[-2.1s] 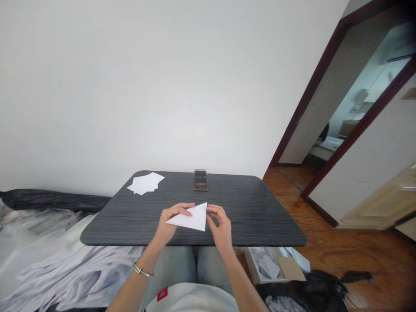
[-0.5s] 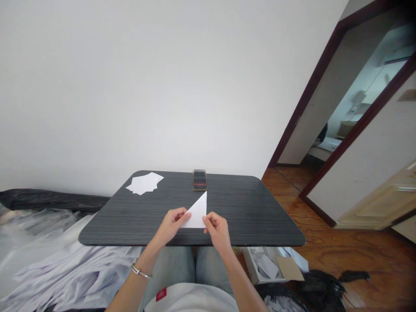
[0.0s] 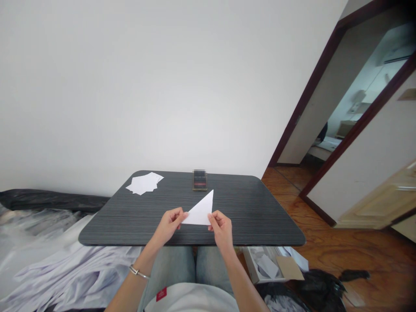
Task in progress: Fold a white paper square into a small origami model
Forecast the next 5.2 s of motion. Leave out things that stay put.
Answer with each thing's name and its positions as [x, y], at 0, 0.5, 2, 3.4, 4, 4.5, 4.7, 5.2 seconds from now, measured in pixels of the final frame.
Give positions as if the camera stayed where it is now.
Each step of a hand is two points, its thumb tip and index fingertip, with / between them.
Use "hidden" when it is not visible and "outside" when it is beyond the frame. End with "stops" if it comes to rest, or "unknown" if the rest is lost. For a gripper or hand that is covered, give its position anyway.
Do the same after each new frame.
creased white origami paper: [202, 212] [202, 212] [205, 218] [201, 219] [199, 207] [193, 214] stops
left hand: [187, 214]/[179, 223] [175, 205]/[172, 221] [185, 217]/[183, 222] [189, 219]/[194, 211] [191, 215]/[195, 220] [187, 211]/[190, 217] stops
right hand: [209, 214]/[210, 223] [210, 213]/[210, 222] [219, 203]/[219, 210] [219, 202]/[215, 210] [205, 212]/[200, 213] [203, 217]/[201, 222] [206, 214]/[204, 218] [210, 223]/[201, 216]

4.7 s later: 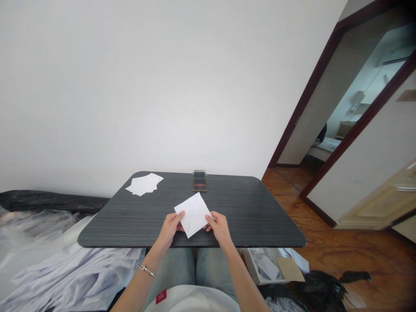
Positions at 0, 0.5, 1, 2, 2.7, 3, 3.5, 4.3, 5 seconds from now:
left hand: [187, 212]/[189, 218] [186, 214]/[190, 219] [181, 219]/[187, 214] [186, 220]/[183, 219] [192, 218]/[192, 217] [194, 215]/[191, 207] [195, 216]/[194, 218] [195, 217]/[195, 224] [195, 218]/[197, 224]
right hand: [205, 215]/[204, 220] [209, 225]/[200, 218] [207, 224]/[204, 220] [207, 216]/[208, 219] [206, 220]/[205, 223] [204, 220]/[204, 224] [206, 222]/[207, 226] [208, 221]/[209, 227] [208, 221]/[210, 228]

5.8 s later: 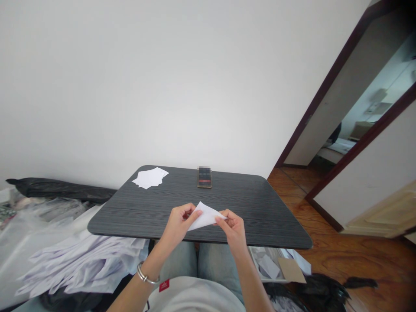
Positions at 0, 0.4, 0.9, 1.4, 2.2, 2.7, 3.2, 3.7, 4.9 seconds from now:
left hand: [202, 211]/[197, 221] [202, 211]/[202, 204] [203, 211]/[201, 204] [202, 210]/[201, 206] [201, 209]/[199, 206] [202, 210]/[199, 206] [203, 210]/[200, 204] [202, 210]/[202, 208] [203, 209]/[201, 208]
right hand: [216, 217]/[217, 223] [216, 217]/[217, 224] [215, 218]/[216, 224] [214, 218]/[216, 223] [217, 212]/[216, 212] [214, 214]/[213, 215] stops

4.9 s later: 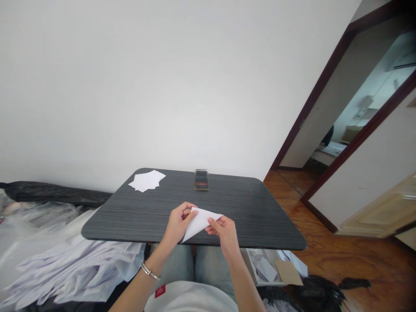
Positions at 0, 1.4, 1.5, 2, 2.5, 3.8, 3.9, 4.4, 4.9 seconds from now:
right hand: [208, 218]/[207, 217] [217, 212]/[217, 216] [216, 212]/[216, 217] [217, 212]/[217, 216] [217, 212]/[217, 215] [201, 220]/[200, 222] [201, 220]/[200, 222] [202, 221]/[201, 222] [203, 220]/[203, 225]

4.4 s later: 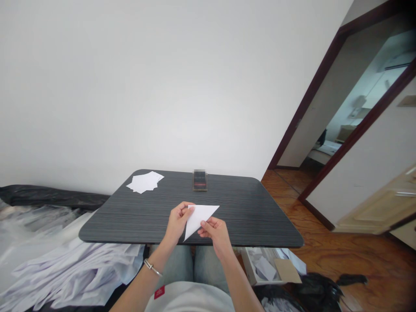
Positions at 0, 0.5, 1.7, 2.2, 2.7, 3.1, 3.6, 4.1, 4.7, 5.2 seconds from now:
creased white origami paper: [198, 218] [199, 217] [200, 210] [199, 203] [199, 203] [203, 209] [194, 206] stops
left hand: [195, 208]/[195, 208] [195, 208]/[196, 212] [195, 203]/[195, 209] [194, 196]/[191, 206] [193, 197]/[193, 203] [204, 208]/[202, 211] [196, 203]/[196, 206] [197, 203]/[197, 205] [196, 203]/[195, 205] [199, 207]/[199, 209]
right hand: [200, 221]/[199, 222] [201, 220]/[201, 225] [200, 218]/[200, 226] [193, 225]/[192, 231] [203, 215]/[199, 217] [210, 209]/[209, 215] [206, 215]/[206, 221] [210, 212]/[207, 214] [207, 217]/[206, 222] [207, 214]/[205, 219]

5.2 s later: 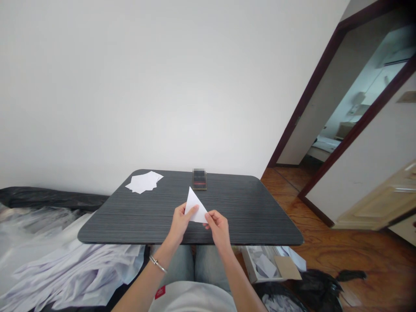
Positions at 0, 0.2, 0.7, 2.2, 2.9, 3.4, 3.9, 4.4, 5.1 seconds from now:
creased white origami paper: [195, 209] [194, 216] [191, 217] [204, 219] [208, 226] [207, 227] [207, 223] [207, 227] [203, 224]
left hand: [199, 207]/[198, 209] [200, 214]/[199, 213] [197, 211]/[198, 212] [200, 222]/[197, 224] [204, 223]/[198, 230] [204, 222]/[197, 230] [203, 220]/[196, 228] [209, 223]/[205, 229] [201, 210]/[197, 220]
right hand: [206, 213]/[204, 219] [206, 216]/[206, 224] [203, 217]/[204, 225] [205, 212]/[205, 215] [210, 202]/[209, 203] [215, 202]/[206, 207] [215, 204]/[212, 207] [214, 201]/[213, 204] [206, 209]/[206, 213]

